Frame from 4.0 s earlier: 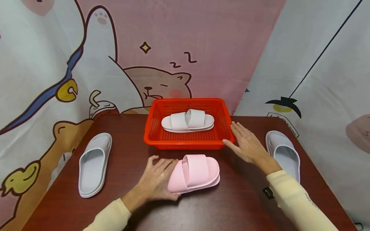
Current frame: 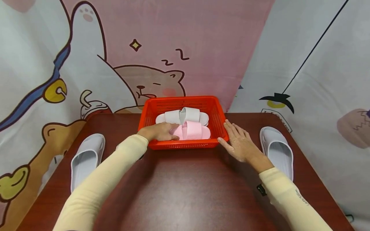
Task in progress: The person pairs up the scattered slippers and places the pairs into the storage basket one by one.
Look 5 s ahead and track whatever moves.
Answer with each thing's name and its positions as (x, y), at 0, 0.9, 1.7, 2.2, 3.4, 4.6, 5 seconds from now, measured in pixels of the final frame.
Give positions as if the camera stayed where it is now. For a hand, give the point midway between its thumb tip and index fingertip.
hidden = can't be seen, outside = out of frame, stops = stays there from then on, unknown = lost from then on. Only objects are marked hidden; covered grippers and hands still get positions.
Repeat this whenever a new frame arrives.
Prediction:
gray slipper: (87, 162) (87, 162) (87, 162) (87, 162) (93, 166) (99, 163) (100, 163)
gray slipper: (278, 154) (278, 154) (278, 154) (278, 154) (272, 159) stops
left hand: (183, 131) (174, 126) (166, 137) (145, 138) (108, 148) (85, 151) (97, 153)

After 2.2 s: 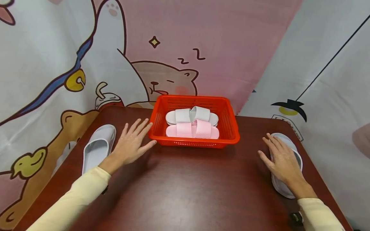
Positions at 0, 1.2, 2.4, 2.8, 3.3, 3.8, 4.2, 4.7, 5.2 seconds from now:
gray slipper: (98, 150) (106, 155) (111, 153) (112, 153) (112, 153) (114, 151) (115, 149) (117, 149) (119, 151)
gray slipper: (287, 165) (281, 165) (280, 164) (279, 164) (279, 164) (280, 165) (275, 165) (270, 168) (265, 167)
left hand: (157, 133) (119, 140) (99, 140) (109, 144) (112, 145) (113, 148) (114, 148) (115, 150) (117, 151)
right hand: (266, 146) (282, 150) (290, 157) (291, 154) (288, 154) (293, 157) (288, 164) (282, 170) (275, 170)

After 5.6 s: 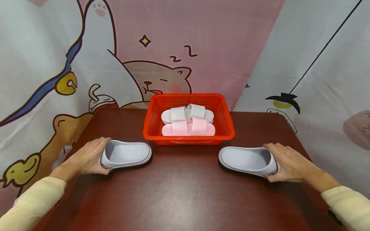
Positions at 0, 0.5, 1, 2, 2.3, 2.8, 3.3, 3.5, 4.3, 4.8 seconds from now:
gray slipper: (117, 155) (123, 157) (132, 159) (149, 163) (153, 166) (158, 167) (166, 168) (169, 169) (174, 173) (174, 172)
gray slipper: (257, 161) (252, 162) (246, 165) (238, 166) (234, 169) (230, 167) (225, 168) (222, 169) (211, 170) (206, 169)
left hand: (115, 156) (122, 159) (130, 160) (148, 163) (153, 166) (160, 167) (169, 169) (172, 169) (181, 174) (181, 173)
right hand: (267, 163) (262, 164) (256, 167) (248, 167) (243, 169) (239, 169) (234, 170) (231, 169) (219, 170) (212, 169)

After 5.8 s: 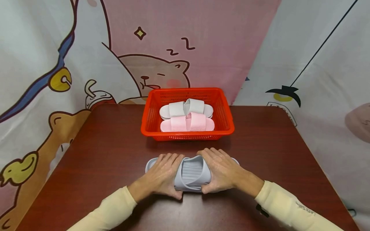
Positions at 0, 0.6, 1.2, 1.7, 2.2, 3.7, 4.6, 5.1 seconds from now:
gray slipper: (179, 175) (177, 169) (182, 167) (179, 167) (175, 167) (170, 167) (165, 151) (167, 135)
gray slipper: (202, 172) (199, 166) (202, 164) (201, 164) (196, 164) (193, 164) (193, 147) (193, 131)
left hand: (188, 176) (186, 170) (190, 167) (187, 167) (182, 167) (178, 168) (175, 151) (177, 134)
right hand: (202, 172) (202, 165) (204, 162) (204, 163) (209, 153) (231, 124) stops

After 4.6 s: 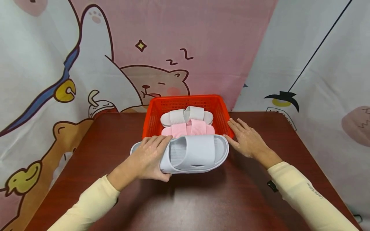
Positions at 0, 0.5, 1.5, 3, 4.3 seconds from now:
gray slipper: (166, 157) (167, 141) (172, 118) (180, 112) (175, 112)
gray slipper: (193, 153) (193, 136) (194, 109) (195, 103) (195, 103)
left hand: (176, 156) (177, 140) (182, 116) (184, 110) (173, 119)

